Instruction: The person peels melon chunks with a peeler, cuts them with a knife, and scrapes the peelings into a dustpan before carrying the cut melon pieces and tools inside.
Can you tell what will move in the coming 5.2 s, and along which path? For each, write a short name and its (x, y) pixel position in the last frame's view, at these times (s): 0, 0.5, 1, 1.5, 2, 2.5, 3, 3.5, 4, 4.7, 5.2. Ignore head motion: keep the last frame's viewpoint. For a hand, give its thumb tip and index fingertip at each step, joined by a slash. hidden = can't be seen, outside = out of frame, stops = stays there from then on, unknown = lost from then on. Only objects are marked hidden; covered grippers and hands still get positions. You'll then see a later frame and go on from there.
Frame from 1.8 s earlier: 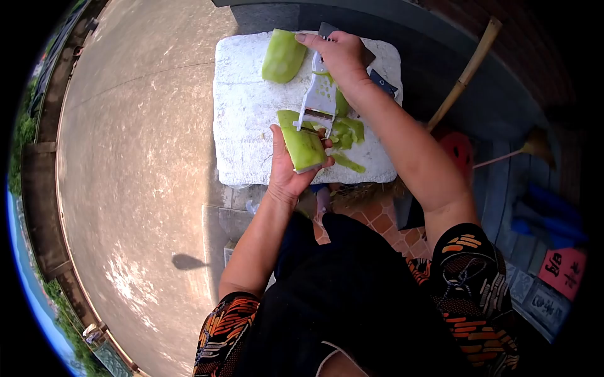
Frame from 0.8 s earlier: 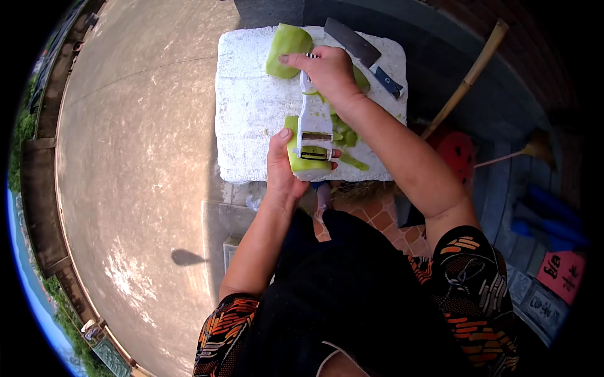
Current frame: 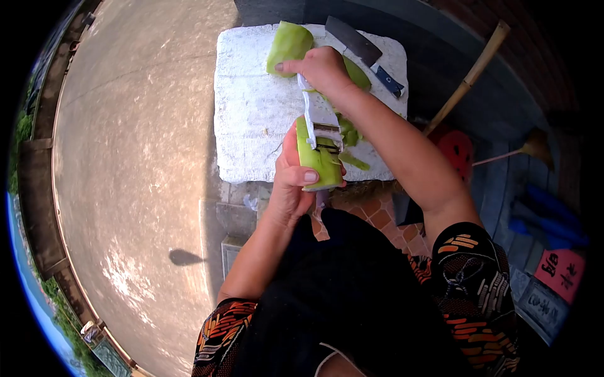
white peeler-grater: (319, 109) (311, 104) (319, 79) (328, 73) (333, 79) (318, 103) (326, 95) (334, 84) (338, 78) (341, 96) (350, 84)
peeled pale green melon chunk: (319, 158) (320, 151) (318, 148) (323, 168) (320, 168) (323, 169) (322, 166) (327, 165) (329, 163) (324, 172) (328, 193)
left hand: (317, 178)/(314, 119) (322, 151)/(312, 110) (314, 152)/(324, 124) (324, 198)/(329, 143) (326, 200)/(325, 142) (320, 165)/(326, 143) (327, 189)/(329, 145) (336, 199)/(329, 142) (340, 197)/(332, 139) (324, 194)/(329, 156) (318, 223)/(338, 180)
right hand: (280, 68)/(304, 72) (270, 62)/(298, 66) (281, 39)/(310, 48) (300, 42)/(320, 40) (305, 45)/(325, 48) (281, 61)/(310, 69) (295, 63)/(318, 67) (306, 45)/(329, 51) (313, 39)/(332, 44) (309, 53)/(333, 60) (321, 50)/(343, 58)

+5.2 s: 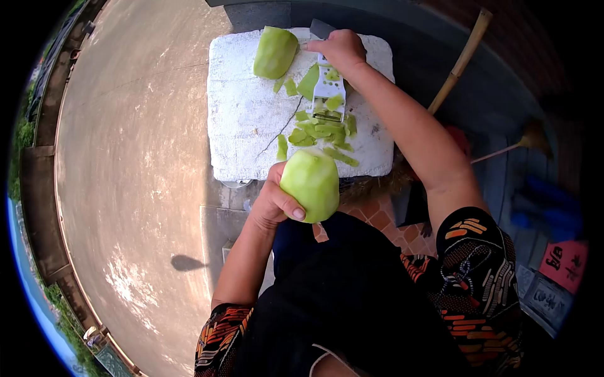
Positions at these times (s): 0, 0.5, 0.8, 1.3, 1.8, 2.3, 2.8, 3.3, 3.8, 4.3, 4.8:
white peeler-grater: (330, 80) (336, 81) (342, 72) (378, 103) (365, 110) (374, 122) (334, 96) stops
cleaver with dark blue handle: (323, 29) (323, 29) (323, 29) (323, 29) (323, 29) (323, 29) (348, 42) (359, 55) (302, 95) (289, 102) (286, 99)
peeled pale green melon chunk: (311, 185) (299, 169) (230, 84) (248, 52) (242, 55) stops
green melon chunk with white flesh: (310, 83) (310, 83) (310, 83) (310, 83) (310, 83) (339, 74) (288, 99) (291, 101) (282, 105) stops
left hand: (300, 213)/(320, 171) (294, 194)/(304, 152) (242, 89)/(233, 73) (243, 45)/(237, 43) (311, 86)/(305, 70) (344, 87)/(316, 52) (254, 92)/(294, 86) (283, 99)/(262, 96) (297, 114)/(267, 102) (289, 123)/(267, 103) (285, 123)/(268, 106)
right hand: (303, 50)/(325, 56) (307, 49)/(332, 54) (329, 32)/(348, 48) (376, 60)/(381, 78) (383, 79)/(380, 90) (402, 99)/(396, 106) (360, 65)/(368, 54) (371, 87)/(374, 76) (335, 137)/(332, 118) (334, 146)/(336, 125) (338, 131)/(335, 120)

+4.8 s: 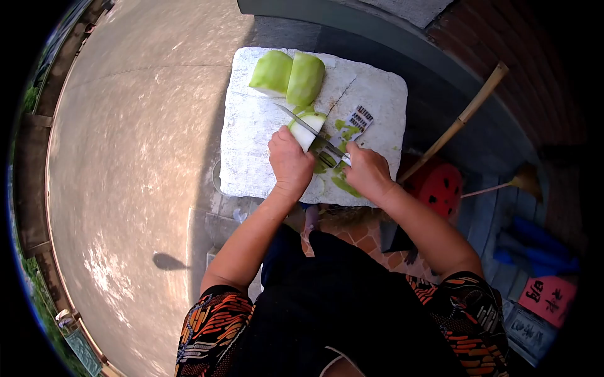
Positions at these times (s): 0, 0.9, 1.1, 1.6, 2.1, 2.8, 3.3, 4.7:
cleaver with dark blue handle: (310, 129) (310, 129) (325, 138) (322, 132) (319, 130) (373, 138) (373, 133) (302, 129)
green melon chunk with white flesh: (306, 129) (303, 127) (304, 127) (310, 129) (311, 136) (325, 142) (331, 152) (305, 129)
left hand: (302, 149)/(289, 130) (301, 146)/(291, 133) (304, 146)/(292, 133) (309, 147)/(298, 132) (247, 107)/(240, 113) (338, 161)/(303, 142) (344, 170)/(330, 153) (300, 152)/(290, 143)
right hand: (351, 165)/(350, 154) (345, 164)/(341, 160) (360, 175)/(355, 172) (358, 167)/(355, 168) (342, 170)/(346, 150) (379, 185)/(380, 168) (358, 162)/(356, 158) (341, 152)/(342, 150)

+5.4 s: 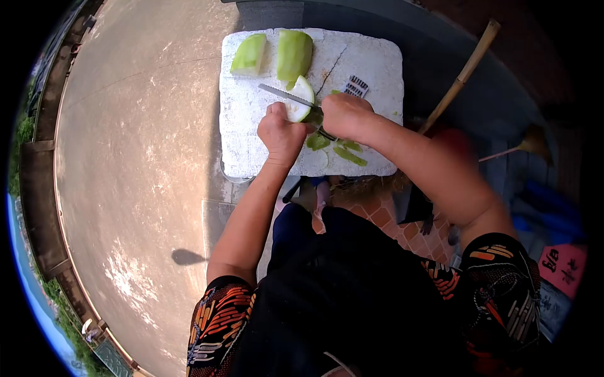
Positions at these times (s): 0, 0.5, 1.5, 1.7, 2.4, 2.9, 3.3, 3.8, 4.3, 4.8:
white peeler-grater: (352, 92) (352, 92) (342, 110) (345, 109) (346, 84) (340, 91) (338, 80) (344, 85) (347, 91) (353, 53)
cleaver with dark blue handle: (293, 98) (293, 97) (338, 45) stops
green melon chunk with white flesh: (299, 100) (299, 112) (282, 131) (286, 130) (289, 136) (308, 140) (316, 134) (324, 133) (330, 145) (316, 121)
left hand: (309, 127)/(288, 117) (309, 126)/(295, 113) (291, 149)/(275, 123) (262, 134)/(278, 124) (271, 135)/(296, 119) (294, 126)/(315, 116) (306, 118)/(324, 115) (311, 121)/(328, 114) (312, 133)/(340, 126) (296, 108)/(322, 100)
right hand: (329, 122)/(332, 118) (326, 121)/(327, 116) (353, 101)/(372, 89) (350, 101)/(373, 91) (355, 90)/(362, 74) (340, 91)/(340, 68) (344, 58)/(346, 49) (332, 55)/(339, 50) (336, 63)/(344, 56) (356, 30)/(364, 24)

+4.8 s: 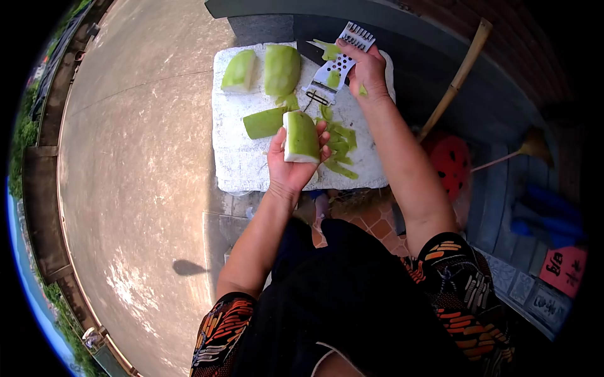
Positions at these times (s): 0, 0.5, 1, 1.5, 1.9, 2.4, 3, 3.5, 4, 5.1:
white peeler-grater: (338, 66) (320, 103) (325, 114) (325, 116) (324, 115) (323, 115) (324, 118) (321, 122) (316, 128) (339, 83)
green melon chunk with white flesh: (301, 137) (313, 155) (316, 155) (320, 159) (318, 157) (317, 159) (317, 160) (315, 163) (315, 164) (316, 158)
left hand: (281, 124)/(307, 115) (291, 133)/(320, 126) (297, 140)/(319, 129) (299, 146)/(326, 130) (300, 143)/(323, 131) (295, 147)/(320, 133) (296, 146)/(321, 132) (295, 149)/(318, 134) (298, 146)/(323, 133) (289, 140)/(329, 129)
right hand: (339, 42)/(348, 35) (313, 83)/(323, 54) (307, 79)/(319, 76) (310, 75)/(326, 77) (312, 75)/(329, 78) (312, 73)/(329, 77) (313, 75)/(331, 80) (311, 79)/(327, 83) (303, 91)/(317, 93) (345, 47)/(353, 63)

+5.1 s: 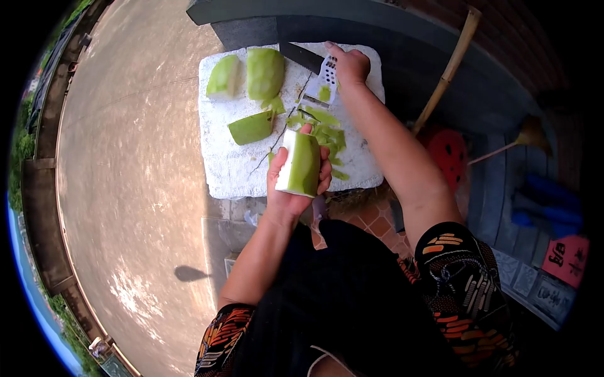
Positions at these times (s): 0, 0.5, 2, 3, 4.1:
white peeler-grater: (324, 83) (310, 85) (300, 126) (300, 97) (298, 114)
green melon chunk with white flesh: (299, 163) (304, 151) (292, 153) (293, 153) (285, 151)
left hand: (271, 146)/(312, 132) (270, 129)/(304, 122) (272, 133)/(289, 123) (287, 160)/(306, 133) (258, 134)/(286, 122)
right hand: (327, 45)/(337, 61) (310, 41)/(314, 53) (280, 107)/(286, 98) (282, 78)/(295, 69) (276, 89)/(289, 83)

